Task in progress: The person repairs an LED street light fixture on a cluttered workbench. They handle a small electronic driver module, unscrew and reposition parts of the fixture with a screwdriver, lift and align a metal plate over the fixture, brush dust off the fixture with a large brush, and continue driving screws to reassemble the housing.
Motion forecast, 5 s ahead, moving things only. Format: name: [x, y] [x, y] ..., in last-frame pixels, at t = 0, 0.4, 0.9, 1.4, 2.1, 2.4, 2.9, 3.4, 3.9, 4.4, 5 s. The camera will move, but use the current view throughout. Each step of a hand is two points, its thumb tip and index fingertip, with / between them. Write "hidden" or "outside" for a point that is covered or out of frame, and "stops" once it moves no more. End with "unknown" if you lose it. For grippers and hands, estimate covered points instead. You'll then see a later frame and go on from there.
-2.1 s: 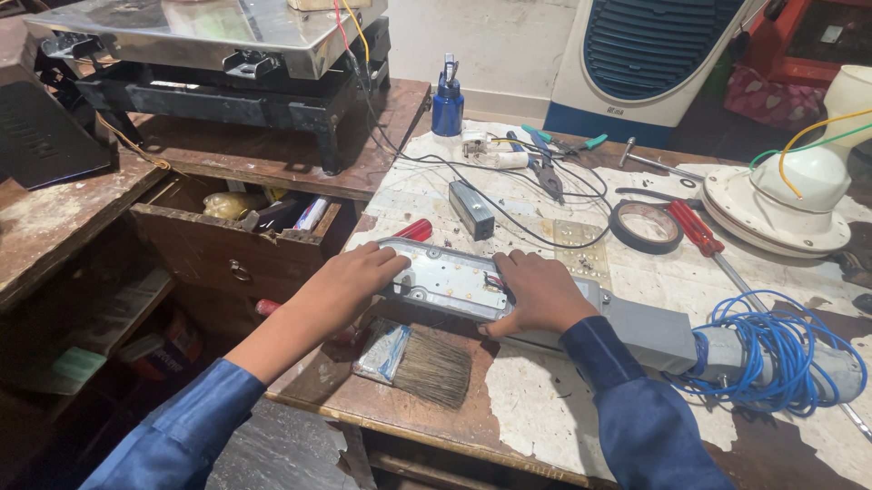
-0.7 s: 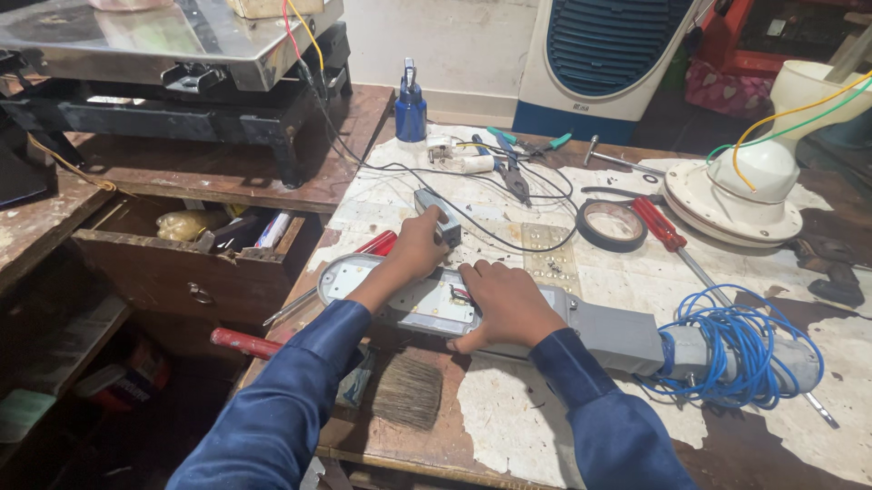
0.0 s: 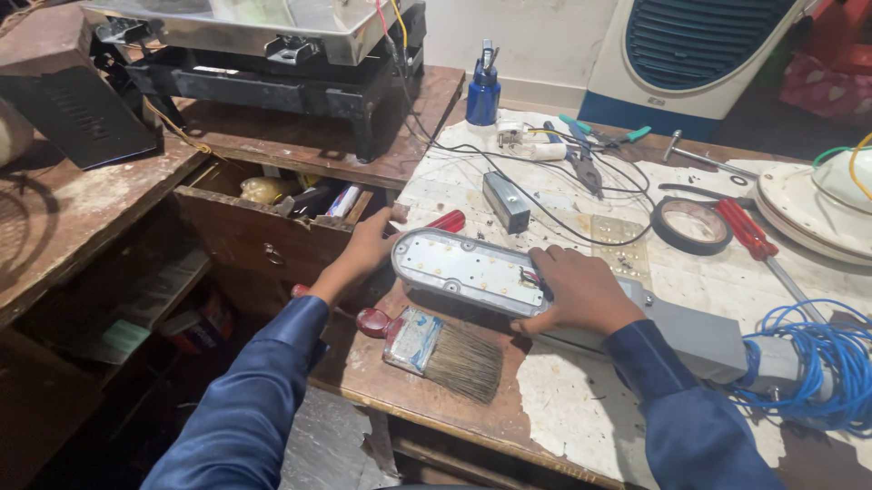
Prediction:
screwdriver with translucent red handle: [439, 227] [424, 228] [374, 136] [385, 155] [366, 136] [398, 212] [406, 228] [411, 232] [443, 223] stops
left hand: [426, 224]/[421, 202] [424, 245]/[424, 203] [383, 156]/[360, 109] [422, 171]/[385, 136] [382, 145]/[358, 89] [415, 220]/[401, 185] [417, 242]/[402, 207] [395, 267]/[399, 224] [433, 265]/[414, 221] [450, 275]/[433, 222] [431, 263]/[440, 234]
right hand: [519, 334]/[537, 261] [518, 335]/[527, 254] [527, 287]/[525, 274] [513, 286]/[540, 281] [536, 272]/[520, 261] [529, 273]/[522, 266] [501, 302]/[522, 266] [504, 302]/[524, 264] [504, 301]/[525, 263] [509, 278]/[521, 267] [525, 243]/[513, 264]

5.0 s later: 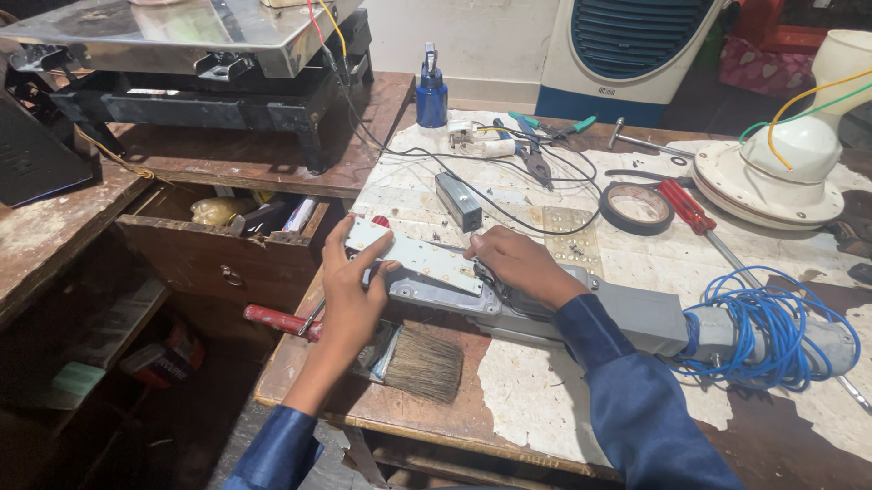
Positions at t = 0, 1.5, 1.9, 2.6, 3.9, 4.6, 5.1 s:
white rectangular LED plate with metal back: [417, 256] [494, 220] [490, 220] [474, 224] [456, 223] [445, 243] [446, 247]
left hand: [385, 268]/[390, 237] [438, 232]/[399, 207] [444, 256]/[406, 213] [431, 261]/[399, 211] [426, 259]/[401, 240] [456, 277]/[447, 261] [447, 263]/[436, 245]
right hand: [476, 238]/[469, 260] [559, 202]/[544, 202] [564, 200]/[545, 205] [504, 241]/[523, 188] [490, 261]/[507, 211] [494, 269]/[495, 221] [488, 272]/[490, 224]

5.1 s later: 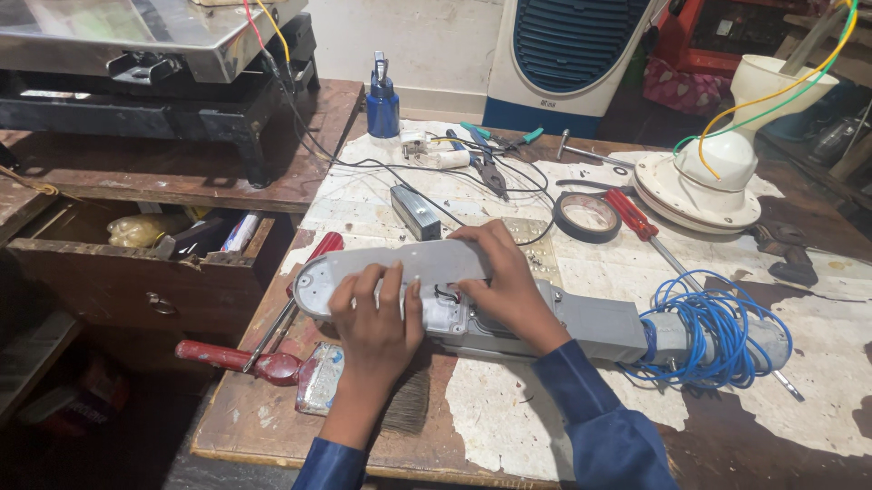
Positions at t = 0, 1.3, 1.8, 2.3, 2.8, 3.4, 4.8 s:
white rectangular LED plate with metal back: [411, 264] [424, 235] [434, 221] [426, 258] [432, 249] [439, 244] [457, 221]
left hand: [412, 282]/[400, 263] [416, 288]/[412, 255] [386, 274]/[371, 246] [356, 295]/[353, 259] [375, 274]/[357, 268] [414, 287]/[410, 261] [305, 342]/[183, 343]
right hand: [455, 288]/[456, 239] [457, 277]/[471, 225] [468, 271]/[478, 216] [467, 273]/[458, 242] [483, 239]/[482, 239] [482, 235]/[484, 235] [508, 221]/[510, 220]

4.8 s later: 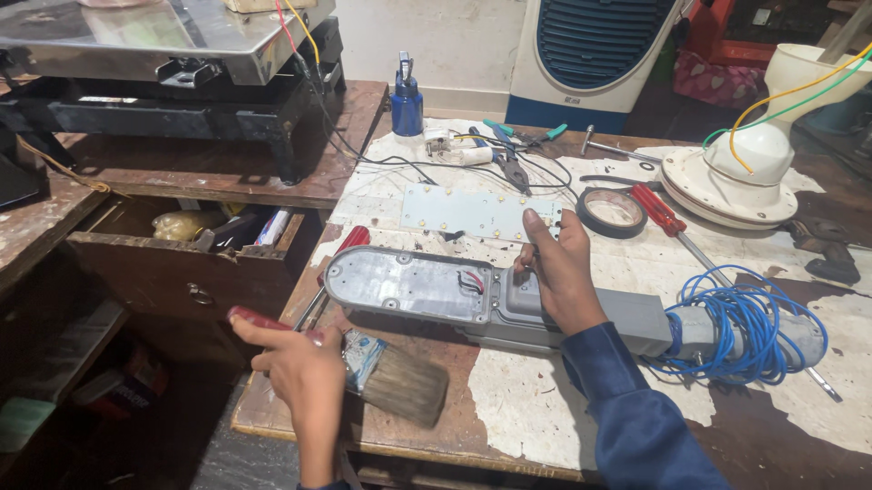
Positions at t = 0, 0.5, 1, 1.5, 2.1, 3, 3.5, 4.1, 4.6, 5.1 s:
white rectangular LED plate with metal back: [480, 214] [484, 209] [485, 204] [484, 206] [486, 203] [526, 192] [520, 189] [498, 201] [493, 198] [494, 191]
large paintbrush with red handle: [343, 359] [327, 355] [333, 349] [305, 350] [268, 316] [415, 196] [438, 236] [428, 244] [425, 243] [357, 233]
left hand: [334, 329]/[224, 327] [314, 312]/[246, 335] [319, 317]/[223, 315] [295, 319]/[215, 346] [251, 285]/[246, 297] [380, 163]/[394, 177] [472, 250]/[447, 178] [453, 247]/[400, 173] [446, 241]/[382, 198] [390, 216]/[328, 184]
right hand: [530, 214]/[533, 213] [532, 213]/[536, 212] [534, 211]/[538, 213] [533, 211]/[539, 214] [534, 212]/[540, 214] [547, 212]/[558, 205] [548, 211]/[546, 200] [532, 208]/[526, 200] [540, 202]/[523, 200] [552, 207]/[535, 209]

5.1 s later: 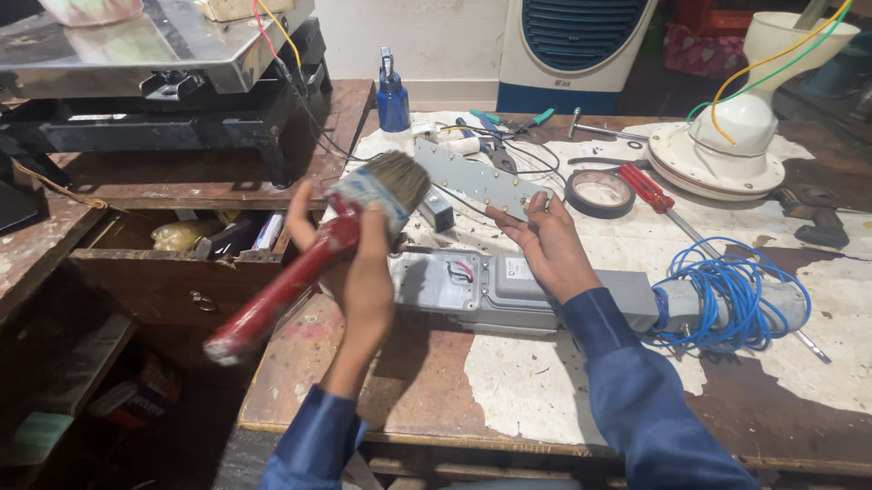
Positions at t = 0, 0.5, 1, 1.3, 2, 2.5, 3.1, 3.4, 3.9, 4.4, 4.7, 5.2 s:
white rectangular LED plate with metal back: [480, 180] [490, 172] [480, 177] [476, 187] [472, 195] [461, 208] [436, 224] [432, 224] [431, 225] [438, 225] [444, 222] [445, 221]
large paintbrush with red handle: [343, 229] [326, 200] [328, 230] [267, 206] [278, 189] [280, 188] [259, 212] [256, 206] [283, 204] [273, 222] [277, 210] [296, 186]
left hand: [376, 211]/[315, 185] [333, 221]/[213, 171] [332, 214]/[274, 168] [303, 207]/[243, 153] [314, 191]/[282, 170] [321, 193]/[291, 158] [303, 212]/[264, 171] [282, 211]/[227, 162] [306, 213]/[266, 158] [308, 206]/[254, 167] [308, 220]/[278, 172] [323, 192]/[296, 149]
right hand: [536, 191]/[521, 194] [535, 199]/[533, 186] [534, 197]/[531, 182] [529, 186]/[525, 195] [524, 182]/[508, 187] [521, 186]/[497, 198] [490, 200]/[475, 210] [484, 203]/[471, 212] [481, 208]/[470, 216] [491, 206]/[482, 219] [494, 203]/[488, 218] [498, 204]/[488, 217]

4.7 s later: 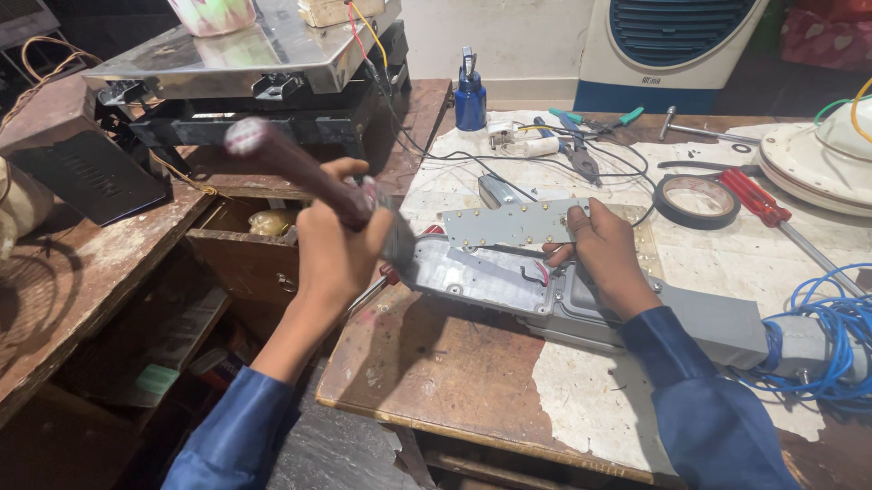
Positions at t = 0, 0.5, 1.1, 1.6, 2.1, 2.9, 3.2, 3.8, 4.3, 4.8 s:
white rectangular LED plate with metal back: [515, 225] [516, 224] [522, 221] [525, 220] [522, 220] [535, 207] [539, 205] [540, 206] [533, 216] [526, 226]
large paintbrush with red handle: [354, 204] [373, 182] [333, 198] [361, 191] [343, 205] [474, 265] [428, 267] [454, 316] [471, 325] [438, 286]
left hand: [382, 216]/[358, 168] [397, 189]/[376, 147] [372, 178]/[332, 145] [383, 199]/[344, 124] [374, 188]/[336, 143] [508, 258]/[480, 218] [464, 269]/[446, 225] [489, 295]/[471, 251] [487, 334]/[449, 272] [464, 285]/[417, 225]
right hand: [571, 208]/[564, 223] [575, 209]/[563, 222] [581, 201]/[569, 220] [583, 202]/[570, 216] [579, 201]/[569, 221] [600, 195]/[587, 215] [605, 193]/[588, 212] [603, 194]/[590, 214] [588, 199]/[575, 213] [573, 206]/[568, 222]

